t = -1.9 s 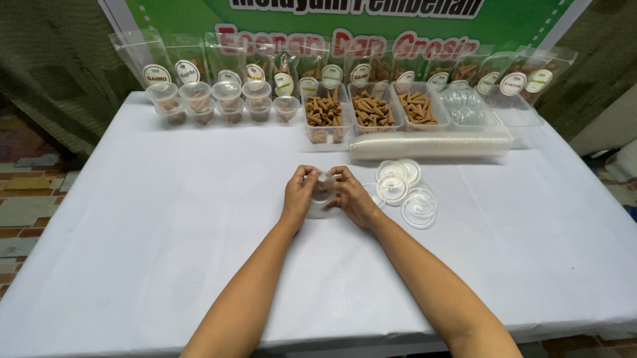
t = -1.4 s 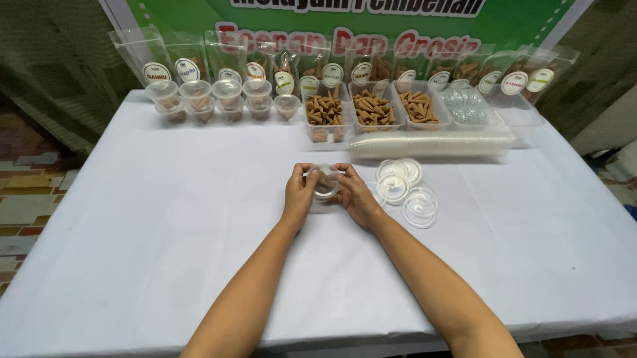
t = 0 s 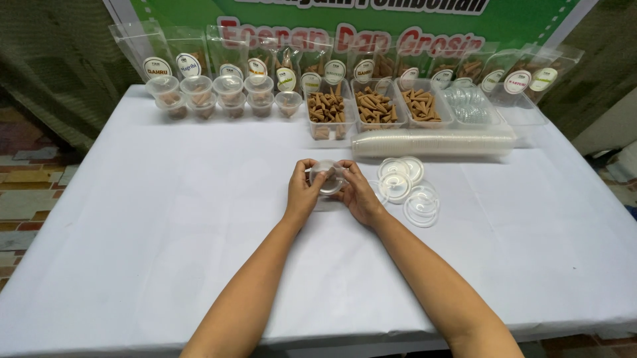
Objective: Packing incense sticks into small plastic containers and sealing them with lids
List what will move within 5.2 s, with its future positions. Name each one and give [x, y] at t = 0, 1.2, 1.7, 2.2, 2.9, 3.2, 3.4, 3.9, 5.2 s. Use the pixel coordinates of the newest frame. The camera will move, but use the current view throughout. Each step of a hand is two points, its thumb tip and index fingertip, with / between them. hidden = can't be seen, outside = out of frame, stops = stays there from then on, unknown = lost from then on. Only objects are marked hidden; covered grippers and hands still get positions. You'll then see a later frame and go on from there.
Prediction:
right hand: [342, 167]/[335, 163] [332, 180]/[331, 170] [334, 180]/[332, 169] [334, 182]/[331, 170] [338, 176]/[336, 165] [334, 179]/[332, 169] [338, 174]/[336, 164] stops

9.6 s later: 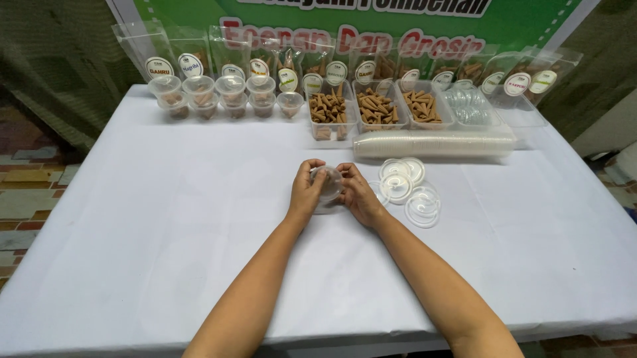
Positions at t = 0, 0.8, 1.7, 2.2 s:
small clear lidded cup of incense cones: [327, 184] [331, 178] [324, 170] [293, 143]
left hand: [324, 170]/[325, 165] [326, 171]/[323, 164] [329, 178]/[311, 163] [293, 146]/[278, 145]
right hand: [339, 177]/[336, 170] [344, 170]/[341, 163] [338, 165]/[338, 160] [299, 157]/[308, 143]

